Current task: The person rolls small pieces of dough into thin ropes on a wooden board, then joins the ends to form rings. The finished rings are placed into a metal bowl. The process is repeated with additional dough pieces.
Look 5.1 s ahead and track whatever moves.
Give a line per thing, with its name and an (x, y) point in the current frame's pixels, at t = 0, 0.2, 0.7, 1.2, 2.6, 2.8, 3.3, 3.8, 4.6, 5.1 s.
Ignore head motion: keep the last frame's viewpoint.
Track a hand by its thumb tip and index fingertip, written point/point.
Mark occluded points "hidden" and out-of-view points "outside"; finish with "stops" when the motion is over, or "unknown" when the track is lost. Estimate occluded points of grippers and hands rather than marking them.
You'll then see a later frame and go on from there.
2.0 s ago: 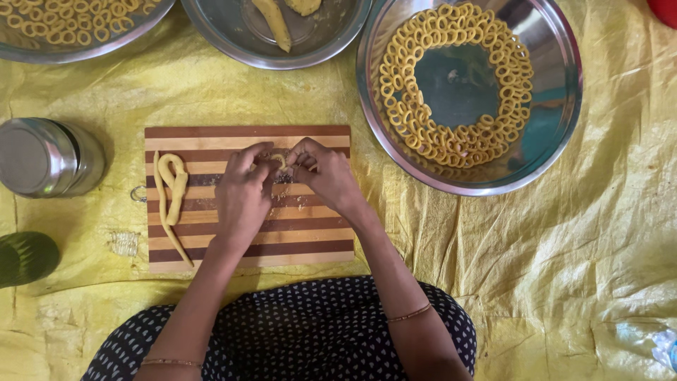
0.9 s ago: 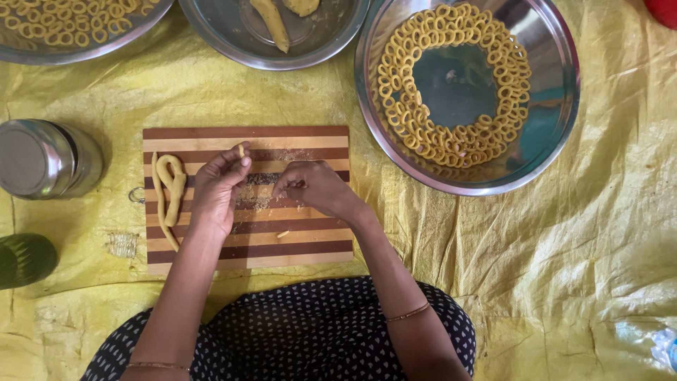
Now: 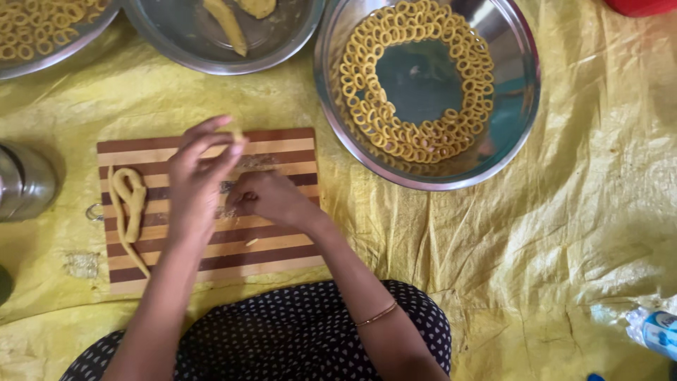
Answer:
small dough ring: (238, 138) (371, 105) (385, 111) (396, 116) stops
thin dough rope: (123, 235) (123, 235) (123, 235) (123, 235) (119, 259) (101, 241) (135, 181) (222, 218) stops
thick looped dough piece: (132, 195) (132, 195) (132, 195) (132, 195) (105, 211) (98, 210) (61, 223) (61, 223) (61, 223) (105, 206)
left hand: (241, 146)/(242, 141) (368, 110)/(365, 109) (399, 107)/(403, 112) (394, 92)/(408, 94) (107, 220)/(91, 203) (76, 218)/(75, 201) (143, 203)/(140, 186) (242, 172)/(251, 170) (221, 198)/(221, 197) (129, 203)/(113, 205)
right hand: (240, 207)/(237, 205) (237, 210)/(227, 208) (242, 205)/(232, 206) (242, 211)/(233, 212) (238, 174)/(231, 167) (241, 239)/(240, 231) (248, 222)/(250, 216) (258, 178)/(257, 176) (241, 204)/(236, 196) (241, 199)/(235, 191)

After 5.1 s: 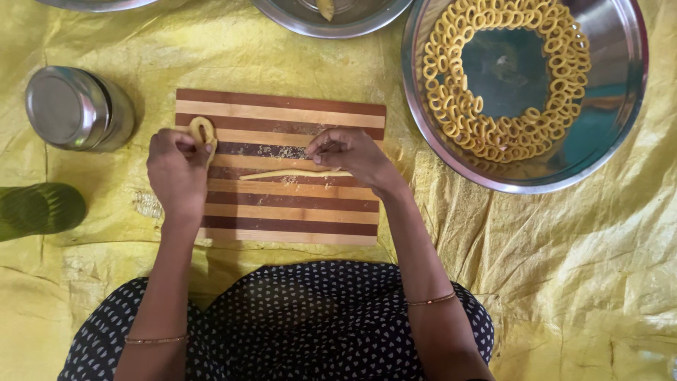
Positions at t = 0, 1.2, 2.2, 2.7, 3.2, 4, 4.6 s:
thin dough rope: (295, 173) (305, 164) (315, 144) (314, 213) (324, 158) (316, 155) (314, 204)
thick looped dough piece: (204, 139) (259, 125) stops
left hand: (208, 144)/(194, 143) (319, 107)/(273, 69) (333, 80)/(288, 44) (361, 224)/(331, 184) (395, 91)/(358, 51) (389, 92)/(351, 55) (284, 192)/(236, 167)
right hand: (315, 159)/(309, 151) (370, 109)/(367, 96) (374, 106)/(373, 91) (376, 104)/(378, 89) (422, 98)/(427, 85) (417, 96)/(424, 84) (411, 100)/(417, 88)

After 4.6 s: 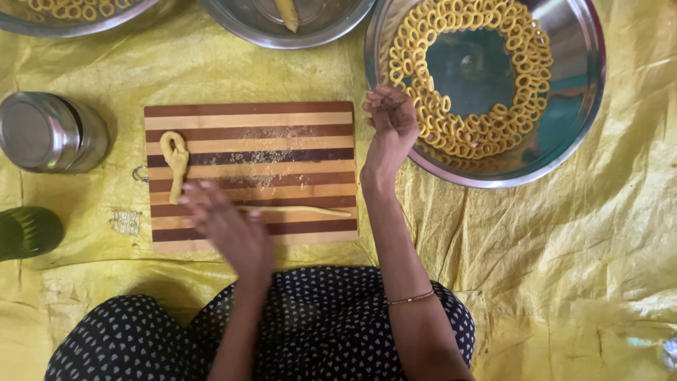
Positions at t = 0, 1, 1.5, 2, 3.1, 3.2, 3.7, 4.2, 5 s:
thin dough rope: (280, 210) (279, 153) (277, 200) (282, 169) (284, 188) (286, 195) (272, 147) (285, 198) (279, 181)
left hand: (257, 200)/(207, 178) (343, 95)/(301, 60) (351, 193)/(314, 157) (354, 125)/(310, 91) (274, 156)/(227, 132) (282, 177)/(237, 151) (305, 84)/(251, 62) (321, 197)/(281, 167) (335, 148)/(290, 117)
right hand: (376, 102)/(379, 90) (377, 100)/(380, 87) (373, 101)/(377, 89) (372, 101)/(376, 87) (366, 105)/(369, 91) stops

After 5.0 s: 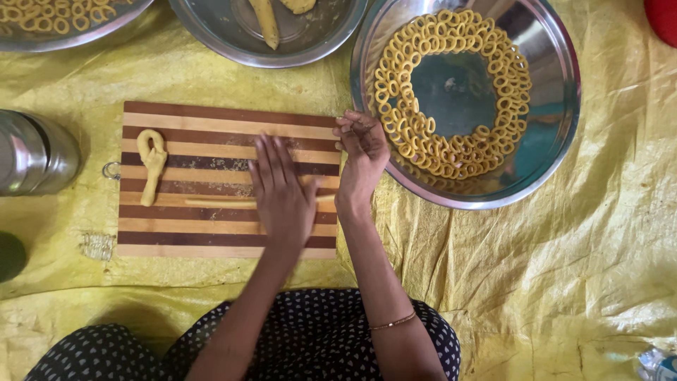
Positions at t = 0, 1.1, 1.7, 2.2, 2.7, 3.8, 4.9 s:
thin dough rope: (261, 203) (263, 219) (266, 167) (263, 219) (261, 162) (260, 180) (259, 221)
left hand: (319, 170)/(274, 139) (315, 209)/(274, 175) (257, 96)/(201, 73) (280, 208)/(237, 178) (283, 83)/(228, 58) (318, 121)/(267, 94) (334, 205)/(295, 171)

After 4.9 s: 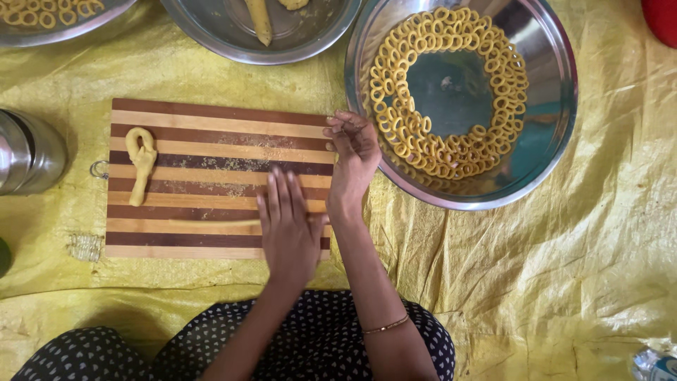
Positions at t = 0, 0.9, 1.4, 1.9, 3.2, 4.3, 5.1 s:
thin dough rope: (250, 222) (250, 205) (250, 205) (250, 205) (250, 205) (276, 208) (278, 245)
striped wooden board: (221, 181) (221, 181) (221, 181) (221, 181) (237, 163) (232, 209) (232, 209)
left hand: (326, 206)/(287, 171) (300, 154)/(249, 113) unknown
right hand: (336, 130)/(340, 117) (334, 136)/(335, 122) (298, 204)/(320, 175) (302, 197)/(327, 167) (338, 191)/(355, 180) (223, 180)/(228, 149) (213, 210)/(240, 171)

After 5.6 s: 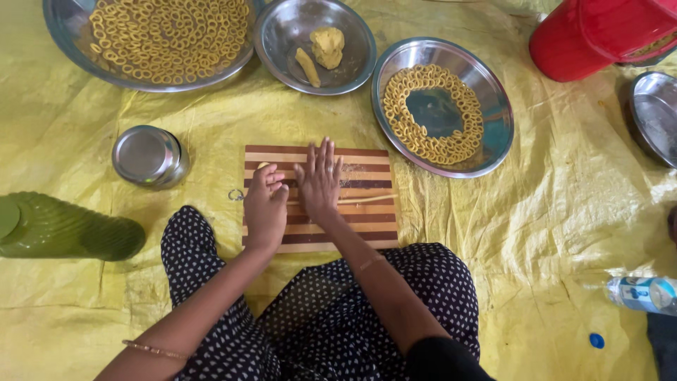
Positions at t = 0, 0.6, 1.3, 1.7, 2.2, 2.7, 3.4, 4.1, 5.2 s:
thin dough rope: (342, 201) (346, 222) (338, 194) (341, 228) (339, 192) (339, 224) stops
left hand: (284, 185)/(275, 166) (281, 182)/(274, 164) (276, 183)/(268, 166) (278, 182)/(272, 166) (275, 183)/(266, 165) (276, 182)/(269, 166) (274, 181)/(264, 164) (266, 179)/(257, 162) (261, 183)/(250, 165)
right hand: (296, 164)/(313, 140) (296, 205)/(312, 179) (291, 151)/(309, 127) (291, 214)/(305, 187) (291, 148)/(309, 123) (286, 210)/(303, 183) (281, 190)/(302, 165) (273, 198)/(280, 168) (249, 211)/(254, 194)

